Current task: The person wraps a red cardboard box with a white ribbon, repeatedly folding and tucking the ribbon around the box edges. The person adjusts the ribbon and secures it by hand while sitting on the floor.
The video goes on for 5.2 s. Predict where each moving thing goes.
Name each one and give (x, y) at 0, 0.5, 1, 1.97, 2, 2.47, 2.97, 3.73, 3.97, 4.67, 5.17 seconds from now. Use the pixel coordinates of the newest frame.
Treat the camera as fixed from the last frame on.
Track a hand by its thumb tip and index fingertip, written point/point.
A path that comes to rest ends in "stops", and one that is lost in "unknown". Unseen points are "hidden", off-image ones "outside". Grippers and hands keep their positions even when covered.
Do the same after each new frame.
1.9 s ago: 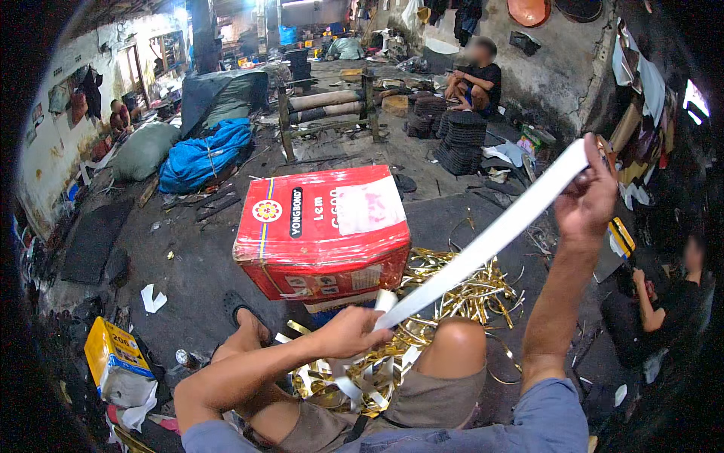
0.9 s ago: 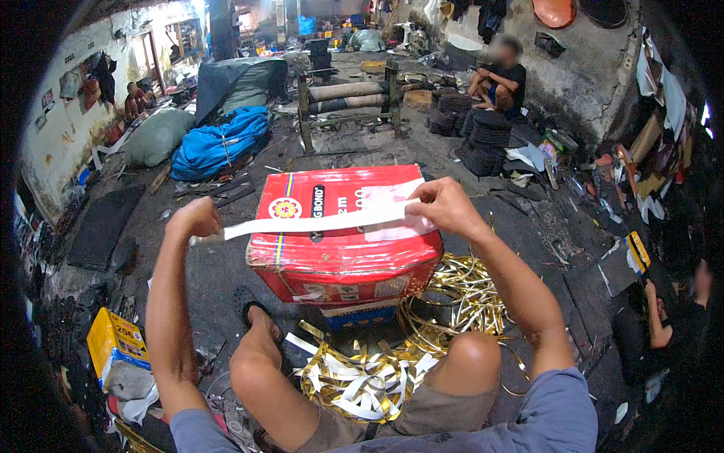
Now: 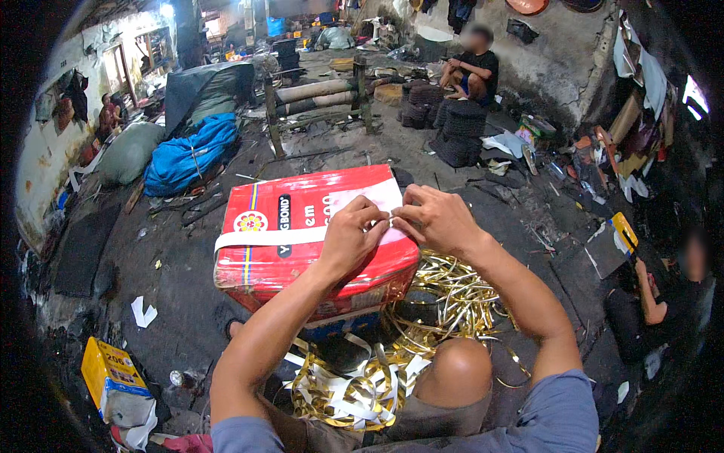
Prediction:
white and gold ribbon strip: (288, 237) (282, 234) (284, 234) (293, 240) (293, 239) (294, 237) (306, 237) (396, 255) (396, 258) (430, 254) hidden
left hand: (386, 224)/(384, 217) (386, 224)/(383, 217) (385, 219)/(379, 219) (394, 217)/(390, 218) (395, 217)/(391, 219) (401, 210)/(397, 215) (393, 214)/(391, 217) (394, 217)/(394, 218) (393, 216)/(396, 213) (394, 222)/(400, 216) (434, 297)/(427, 289)
right hand: (397, 225)/(401, 217) (400, 226)/(397, 215) (399, 215)/(400, 211) (404, 206)/(411, 221) (405, 206)/(413, 221) (409, 175)/(413, 197) (397, 199)/(398, 212) (401, 294)/(403, 298) (405, 297)/(408, 300) (431, 300)/(433, 302) (456, 290)/(457, 293)

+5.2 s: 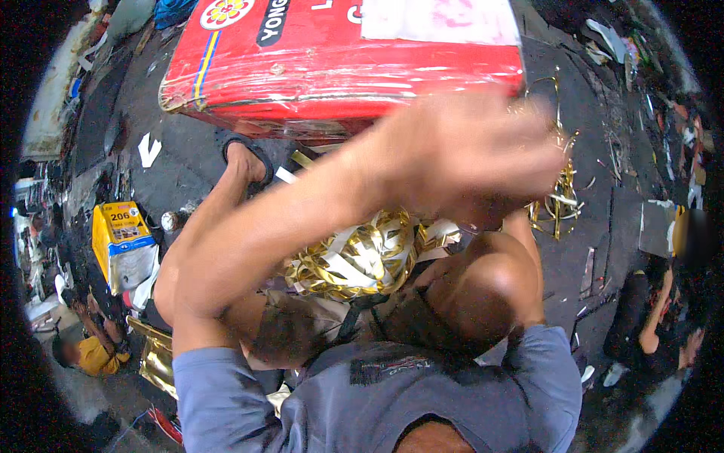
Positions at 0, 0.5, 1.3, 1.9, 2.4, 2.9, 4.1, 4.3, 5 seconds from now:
white and gold ribbon strip: hidden (394, 208) (237, 35) (254, 43) (246, 38) (249, 36) (274, 39) (283, 36) (319, 42)
left hand: (496, 164)/(490, 147) (409, 208)/(407, 204) (148, 97)/(150, 103) (431, 17)/(425, 1) (433, 24)/(427, 14) (436, 19)/(431, 14) (464, 8)/(459, 11) (469, 10)/(463, 14) (460, 9)/(457, 10)
right hand: (501, 145)/(500, 149) (594, 195)/(600, 177) (450, 5)/(450, 13) (451, 16)/(460, 2) (464, 27)/(463, 11) (467, 16)/(465, 10) (517, 1)/(483, 26) outside (434, 97)/(433, 100)

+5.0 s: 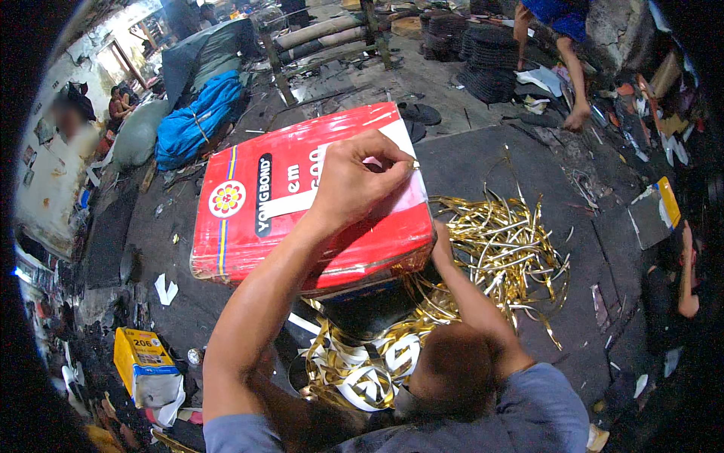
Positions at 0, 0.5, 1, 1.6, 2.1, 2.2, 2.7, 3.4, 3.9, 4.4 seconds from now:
white and gold ribbon strip: (311, 200) (409, 213) (429, 214) (460, 247) (529, 276) (552, 275) hidden hidden hidden hidden
white and gold ribbon strip: hidden hidden hidden hidden hidden hidden (433, 356) (247, 258) (374, 374) (244, 245)
left hand: (402, 166)/(400, 167) (394, 172)/(396, 169) (394, 181)/(406, 169) (414, 190)/(417, 150) (425, 317)/(411, 311) (394, 343)/(380, 337) (419, 357)/(421, 361) (202, 295)/(204, 297) (344, 378)/(342, 274) (202, 277)/(215, 249)
right hand: (416, 224)/(416, 225) (424, 259)/(429, 258) (447, 257)/(453, 258) (465, 255)/(467, 258) (547, 252)/(542, 255) (577, 250)/(572, 253) (463, 363)/(454, 336) (421, 171)/(422, 173) (399, 363)/(387, 340) (376, 176)/(373, 165)

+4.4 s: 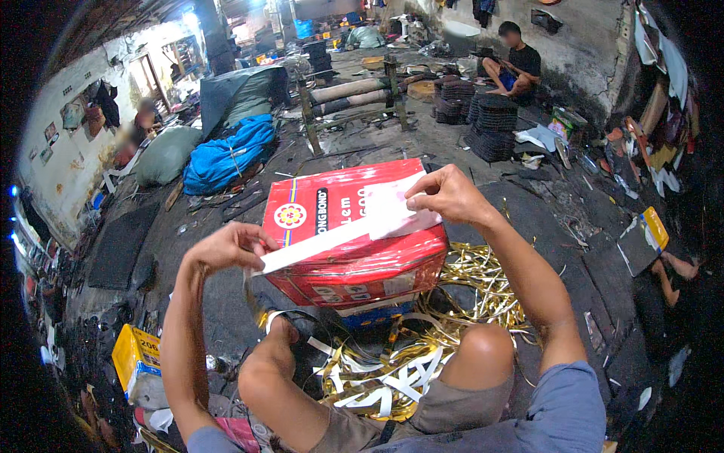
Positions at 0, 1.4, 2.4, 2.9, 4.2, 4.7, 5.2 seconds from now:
white and gold ribbon strip: (305, 248) (294, 222) (310, 230) (314, 228) (432, 249) (424, 251) (432, 251)
left hand: (260, 271)/(274, 251) (419, 214)/(416, 208) (423, 207)/(420, 209) (429, 202)/(427, 205) (423, 206)/(423, 207) (421, 206)/(422, 206) (413, 216)/(424, 206)
right hand: (411, 206)/(407, 200) (433, 213)/(431, 202) (432, 194)/(441, 209) (455, 171)/(443, 198) (431, 284)/(432, 287) (437, 296)/(438, 297) (449, 293)/(453, 293)

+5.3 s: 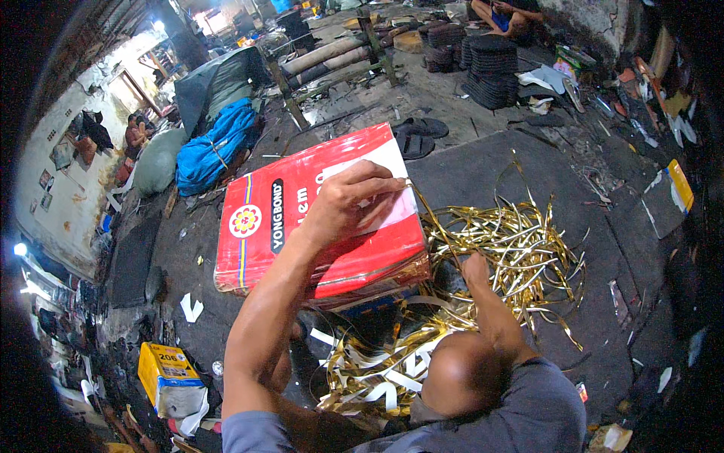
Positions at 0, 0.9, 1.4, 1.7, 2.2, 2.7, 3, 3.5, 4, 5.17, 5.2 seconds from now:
white and gold ribbon strip: hidden hidden (462, 328) (454, 303) (281, 232) (278, 230) (278, 228) (284, 223) (284, 224) (304, 233) (303, 233)
left hand: (398, 194)/(410, 181) (462, 288)/(478, 261) (451, 329)/(448, 317) (454, 330)/(446, 304) (197, 244)/(197, 236) (392, 194)/(389, 184) (394, 199)/(391, 193) (391, 198)/(388, 195) (390, 190)/(389, 187) (401, 191)/(401, 193) (402, 190)/(402, 191)
right hand: (469, 261)/(473, 261) (504, 262)/(504, 262) (525, 289)/(525, 283) (473, 292)/(474, 295) (408, 191)/(409, 185) (403, 190)/(407, 174) (406, 202)/(406, 188) (405, 196)/(406, 184) (408, 180)/(413, 167) (420, 174)/(421, 184) (422, 185)/(422, 193)

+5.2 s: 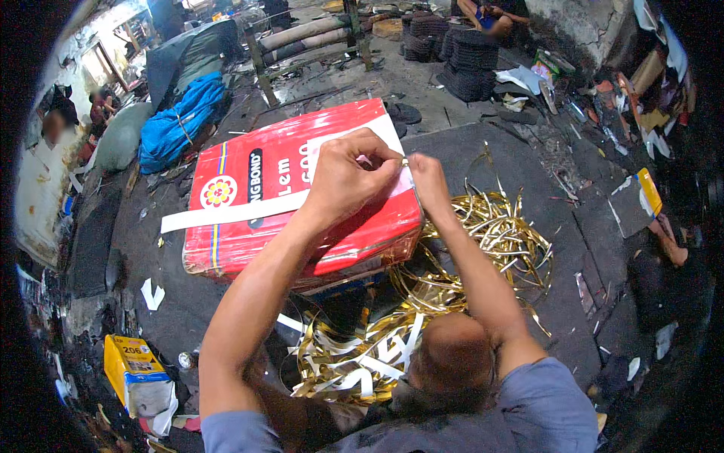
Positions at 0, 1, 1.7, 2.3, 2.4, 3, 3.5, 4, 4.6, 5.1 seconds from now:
white and gold ribbon strip: (281, 204) (406, 208) (437, 225) (533, 268) (545, 260) hidden hidden hidden hidden hidden
white and gold ribbon strip: hidden hidden hidden hidden (365, 340) (433, 286) (264, 199) (264, 198) (256, 200) (258, 193)
left hand: (395, 162)/(394, 163) (392, 161)/(399, 158) (397, 173)/(405, 157) (372, 316)/(361, 309) (368, 328)/(363, 319) (394, 302)/(392, 281) (168, 214)/(161, 207) (387, 164)/(381, 150) (385, 166)/(381, 159) (387, 165)/(382, 157)
right hand: (405, 161)/(403, 170) (419, 249)/(425, 247) (448, 248)/(450, 249) (557, 228)/(554, 229) (566, 230)/(566, 230) (485, 305)/(476, 263) (394, 157)/(394, 151) (401, 153)/(399, 140) (401, 167)/(399, 155) (405, 158)/(403, 149)

